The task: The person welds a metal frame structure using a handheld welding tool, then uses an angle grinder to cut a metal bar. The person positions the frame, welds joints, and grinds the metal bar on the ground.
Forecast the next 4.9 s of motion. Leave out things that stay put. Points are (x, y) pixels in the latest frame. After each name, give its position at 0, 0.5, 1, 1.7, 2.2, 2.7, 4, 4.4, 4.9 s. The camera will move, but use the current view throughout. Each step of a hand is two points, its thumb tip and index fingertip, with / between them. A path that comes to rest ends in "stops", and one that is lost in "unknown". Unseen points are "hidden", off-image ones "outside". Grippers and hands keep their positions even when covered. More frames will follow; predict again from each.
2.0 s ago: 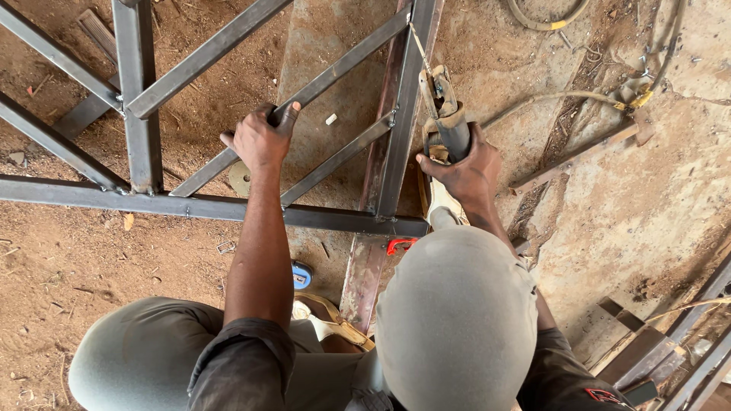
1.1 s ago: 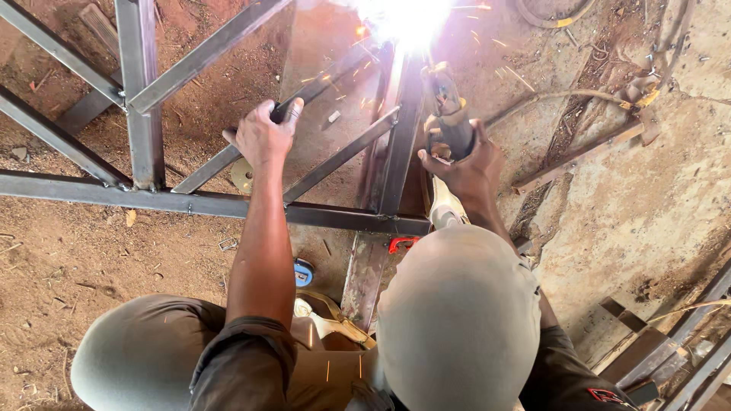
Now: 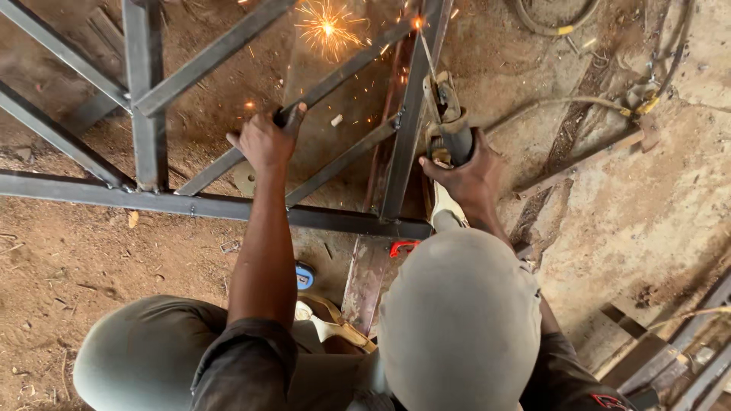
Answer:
welding electrode holder with rod: (452, 123) (456, 124) (510, 93) (483, 110) (409, 172) hidden hidden hidden hidden
thin grey steel brace bar: (297, 108) (294, 109) (295, 107) (294, 110) (279, 120) (284, 110) stops
left hand: (304, 105)/(282, 113) (306, 103)/(285, 115) (304, 104)/(284, 119) (308, 110)/(280, 108) (301, 107)/(280, 107) (287, 104)/(271, 93) (291, 105)/(268, 95) (294, 103)/(272, 100) (302, 104)/(283, 112)
right hand: (424, 159)/(457, 131) (427, 161)/(458, 135) (486, 134)/(527, 104) (497, 114)/(515, 90) (232, 185)/(211, 166) (197, 190)/(207, 182) (189, 194)/(198, 177) (180, 192)/(199, 175) (178, 189)/(195, 179)

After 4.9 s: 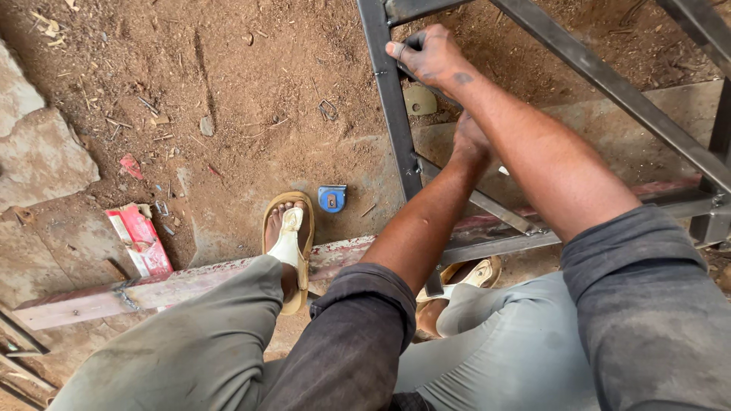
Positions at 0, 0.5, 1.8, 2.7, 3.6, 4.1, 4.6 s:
welding electrode holder with rod: hidden hidden (610, 205) (463, 109) (463, 110) (507, 118) (519, 129)
left hand: (517, 143)/(497, 123) (518, 143)/(491, 126) (522, 135)/(502, 118) (510, 139)/(509, 114) (503, 142)/(509, 109) (503, 141)/(515, 104) (504, 138)/(508, 112)
right hand: (388, 49)/(400, 59) (428, 50)/(437, 29) (531, 252)/(623, 214) (433, 182)/(490, 116) (435, 184)/(488, 116) (446, 168)/(502, 121) (461, 176)/(517, 136)

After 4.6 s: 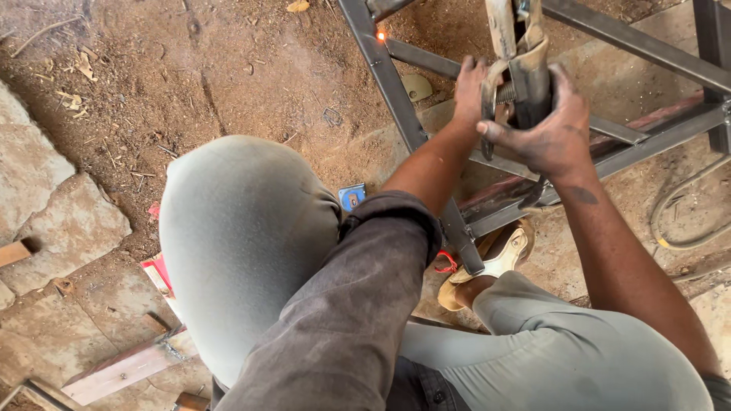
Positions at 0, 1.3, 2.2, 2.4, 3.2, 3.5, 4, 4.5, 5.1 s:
welding electrode holder with rod: (525, 66) (487, 115) (454, 126) (451, 124) (596, 173) (678, 258) (660, 246) (697, 251) (634, 224)
thin grey steel brace bar: (514, 92) (516, 93) (516, 93) (516, 93) (516, 93) (516, 93) (502, 93) (493, 93) (494, 92)
left hand: (507, 101)/(504, 76) (430, 161)/(454, 158) (427, 165)/(445, 181) (427, 164)/(442, 179) (491, 167)/(492, 180) (501, 125)/(495, 135) (512, 103)/(514, 91) (502, 103)/(497, 96) (506, 105)/(499, 99)
right hand: (482, 124)/(525, 74) (459, 167)/(496, 114) (434, 174)/(460, 135) (433, 173)/(460, 135) (541, 204)/(586, 169) (632, 263)/(688, 263) (616, 244)/(653, 243) (669, 253)/(714, 252) (601, 229)/(642, 229)

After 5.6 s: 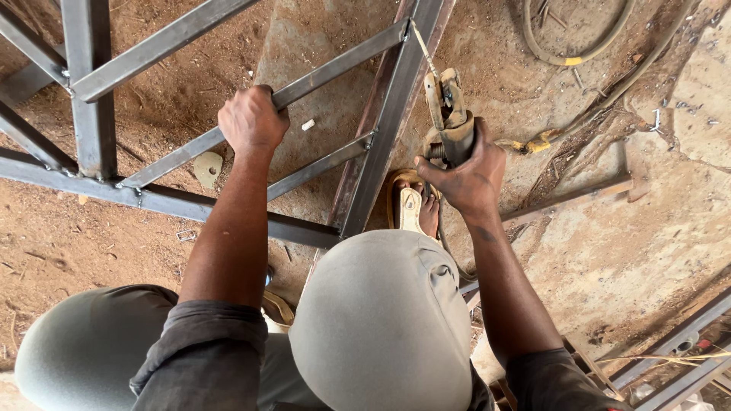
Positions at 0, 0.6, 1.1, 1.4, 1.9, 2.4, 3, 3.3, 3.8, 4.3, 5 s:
left hand: (279, 111)/(268, 111) (279, 109)/(269, 105) (277, 109)/(269, 106) (278, 108)/(268, 104) (279, 111)/(270, 112) (279, 111)/(270, 112) (277, 111)/(271, 110) (278, 109)/(271, 107) (277, 104)/(267, 70) (281, 112)/(270, 107) (280, 109)/(270, 110)

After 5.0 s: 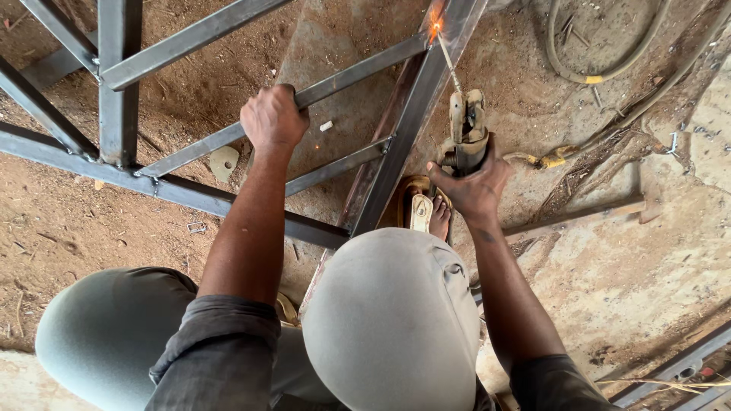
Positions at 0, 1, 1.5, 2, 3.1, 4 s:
welding electrode holder with rod: (468, 138) (463, 152) (462, 151) (462, 152) (469, 132) (469, 133)
right hand: (431, 166)/(484, 132) (429, 175)/(463, 146) (427, 177)/(463, 147) (425, 174)/(460, 149) (428, 158)/(479, 130) (434, 163)/(491, 136)

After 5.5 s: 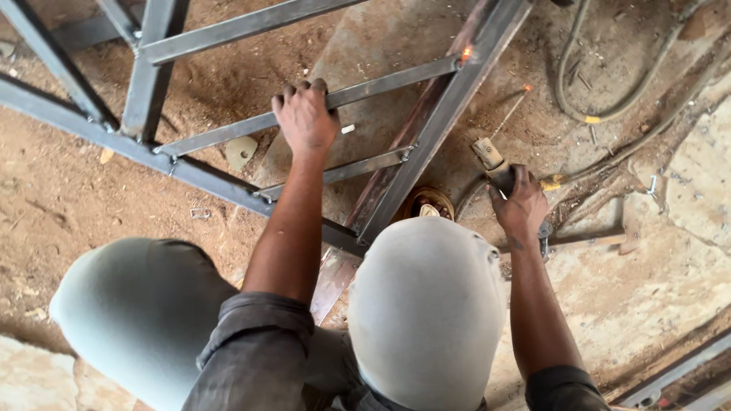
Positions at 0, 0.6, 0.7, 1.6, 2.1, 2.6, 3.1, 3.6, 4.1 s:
welding electrode holder with rod: (500, 174) (475, 181) (472, 182) (483, 185) (483, 185) (483, 185) (483, 185) (483, 185) hidden
small white chalk piece: (347, 129) (347, 129) (347, 129) (347, 129) (346, 127) (352, 124) (346, 177) (267, 273) hidden
left hand: (330, 112)/(321, 97) (330, 111)/(322, 89) (331, 113)/(321, 87) (316, 80)/(309, 80) (347, 132)/(331, 121) (342, 125)/(344, 124) (348, 177)/(334, 165) (267, 277)/(268, 250) (135, 259)/(153, 246)
right hand: (488, 190)/(513, 168) (484, 192)/(507, 170) (488, 190)/(511, 168) outside (439, 97)/(456, 85) (396, 66)/(408, 41) (260, 130)/(248, 91) (247, 142)/(242, 84) unknown

